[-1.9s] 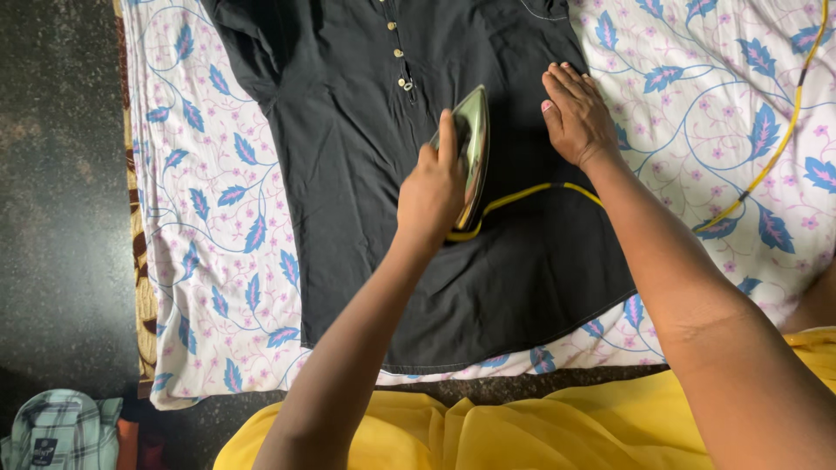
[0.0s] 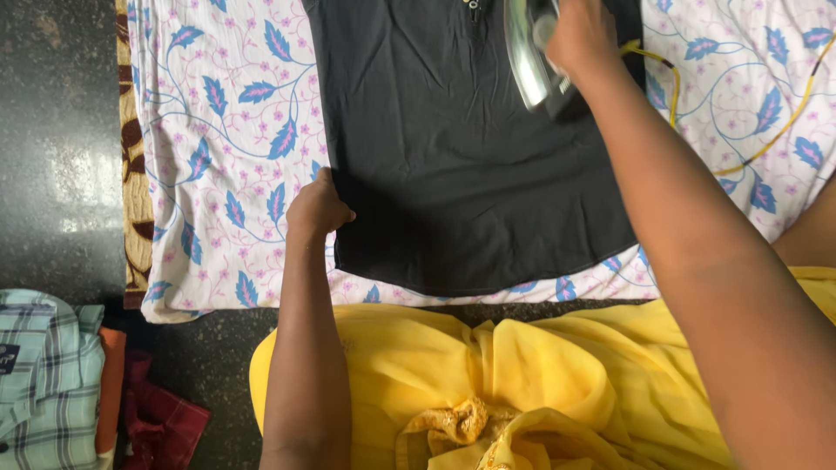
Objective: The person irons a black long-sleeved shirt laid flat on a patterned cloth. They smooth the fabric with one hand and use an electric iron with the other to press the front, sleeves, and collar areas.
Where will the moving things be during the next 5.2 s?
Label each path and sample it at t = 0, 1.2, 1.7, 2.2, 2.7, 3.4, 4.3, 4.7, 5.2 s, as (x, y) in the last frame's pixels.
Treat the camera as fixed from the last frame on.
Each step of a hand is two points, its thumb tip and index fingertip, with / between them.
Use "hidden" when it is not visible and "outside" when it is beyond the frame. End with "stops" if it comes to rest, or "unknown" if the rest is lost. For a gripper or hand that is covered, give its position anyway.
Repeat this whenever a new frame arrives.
electric iron with yellow cord: hidden (513, 130) (471, 177) (435, 115) (416, 198) (403, 132) (471, 72) (530, 199) (560, 76)
black long-sleeved shirt: (473, 91) (480, 78) (492, 82) stops
left hand: (351, 217)/(326, 176) (349, 201)/(334, 171) (359, 177)/(333, 148) (320, 141)/(319, 130) (314, 134)/(320, 125) (329, 143)/(332, 129) (350, 143)/(352, 132) (454, 162)/(449, 140) (500, 175)/(471, 137)

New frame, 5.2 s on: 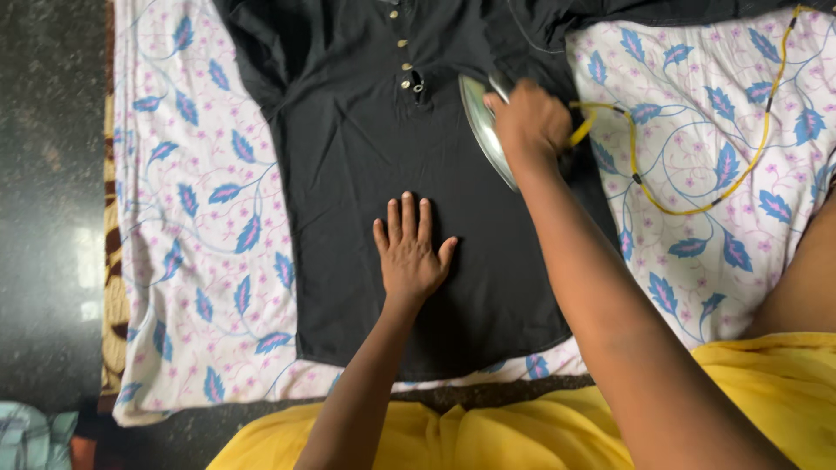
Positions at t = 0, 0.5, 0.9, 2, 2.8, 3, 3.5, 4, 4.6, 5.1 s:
electric iron with yellow cord: (504, 131) (524, 127) (564, 228) (558, 260) (497, 185) (509, 258) (457, 95) (504, 227) (524, 91) (577, 243)
left hand: (454, 238)/(421, 201) (459, 237)/(425, 202) (458, 238)/(425, 203) (459, 232)/(424, 196) (454, 236)/(422, 200) (446, 236)/(420, 204) (433, 231)/(412, 201) (434, 232)/(415, 201) (433, 227)/(414, 195) (449, 243)/(430, 208)
right hand: (485, 101)/(523, 107) (507, 100)/(542, 101) (547, 205)/(591, 204) (538, 243)/(583, 240) (485, 166)/(518, 164) (492, 240)/(527, 243) (440, 41)/(461, 49) (491, 197)/(519, 195) (512, 49)/(538, 50) (561, 228)/(591, 212)

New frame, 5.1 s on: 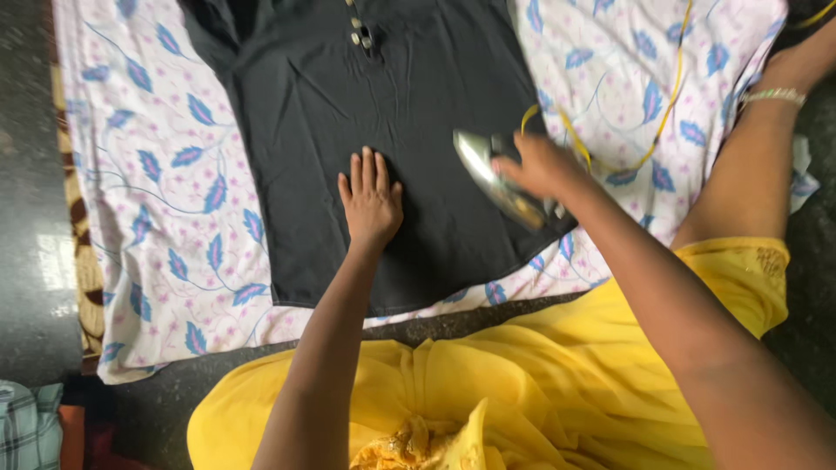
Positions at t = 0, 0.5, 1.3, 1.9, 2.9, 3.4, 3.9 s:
electric iron with yellow cord: (509, 179) (489, 153) (421, 108) (415, 244) (364, 267) (311, 129) (326, 242)
left hand: (397, 188)/(377, 156) (277, 203)/(264, 194) (271, 190)/(257, 176) (273, 193)/(260, 183) (247, 183)/(243, 173) (246, 178)/(246, 169) (217, 174)/(225, 165)
right hand: (494, 165)/(520, 151) (476, 130)/(505, 125) (407, 85)/(437, 67) (424, 231)/(440, 207) (382, 250)/(388, 224) (298, 104)/(312, 79) (331, 236)/(341, 207)

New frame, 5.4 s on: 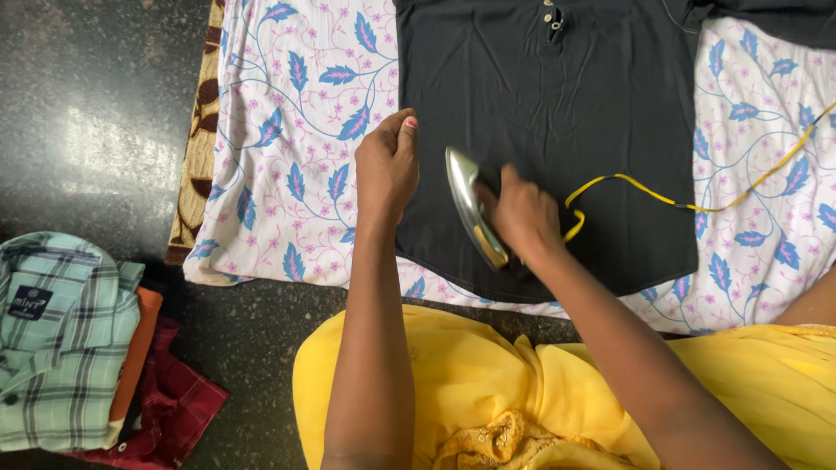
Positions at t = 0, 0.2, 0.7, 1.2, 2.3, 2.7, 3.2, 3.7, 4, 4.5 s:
electric iron with yellow cord: (486, 211) (485, 123) (557, 146) (811, 164) outside stops
black long-sleeved shirt: (551, 95) (551, 95) (551, 95) (551, 95) (622, 208) (594, 259) (594, 276) stops
left hand: (410, 119)/(409, 114) (414, 117)/(413, 114) (415, 125)/(413, 122) (422, 173)/(412, 172) (444, 330)/(443, 329) (410, 444)/(393, 425) (603, 315)/(575, 280) (573, 276)/(552, 255) (575, 267)/(558, 247) (575, 263)/(563, 241)
right hand: (475, 187)/(503, 184) (477, 90)/(509, 86) (551, 107)/(579, 106) (754, 164)/(802, 148) outside (825, 467)/(802, 447) outside outside outside outside

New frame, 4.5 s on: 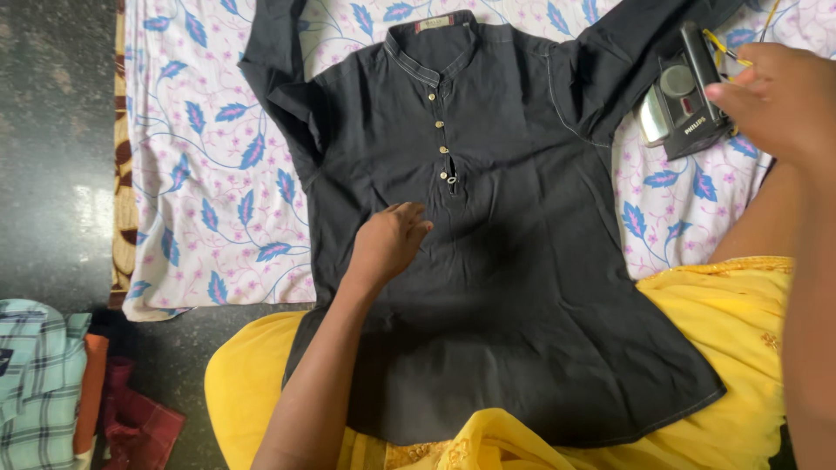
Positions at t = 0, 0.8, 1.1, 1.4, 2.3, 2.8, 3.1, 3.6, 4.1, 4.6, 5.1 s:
electric iron with yellow cord: (683, 98) (655, 152) (654, 240) (570, 243) (484, 228) (484, 228) (484, 228) (484, 228) (474, 224) (516, 198) (528, 77)
left hand: (429, 225)/(422, 207) (438, 233)/(429, 213) (438, 238)/(429, 217) (432, 234)/(424, 216) (426, 224)/(419, 212) (429, 222)/(421, 209) (430, 228)/(423, 214) (416, 215)/(411, 202) (423, 216)/(417, 204) (482, 312)/(477, 285) (484, 320)/(479, 289)
right hand: (707, 100)/(744, 72) (684, 158)/(699, 140) (673, 234)/(688, 201) (597, 248)/(616, 219) (648, 84)/(647, 72) (640, 122)/(658, 110) (555, 110)/(567, 99) (615, 59)/(616, 55) (464, 211)/(480, 158) (517, 176)/(540, 131) (528, 40)/(546, 19)

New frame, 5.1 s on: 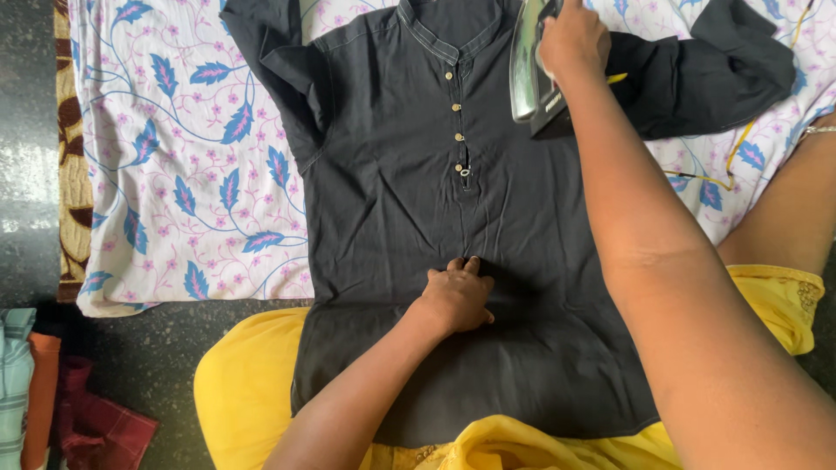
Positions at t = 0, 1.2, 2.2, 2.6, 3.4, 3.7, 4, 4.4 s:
electric iron with yellow cord: (543, 68) (544, 91) (418, 210) (403, 100) (359, 200) (366, 92) (375, 57) (403, 210)
left hand: (491, 323)/(484, 289) (387, 219)/(367, 186) (287, 158)/(286, 167) (328, 177)/(311, 179) (305, 162)/(293, 148) (288, 132)/(273, 122) (295, 132)/(283, 123) (303, 133)/(292, 126)
right hand: (549, 27)/(570, 6) (545, 55)/(572, 13) (402, 185)/(428, 149) (389, 57)/(418, 27) (335, 171)/(367, 143) (346, 49)/(375, 29) (350, 15)/outside (380, 179)/(405, 155)

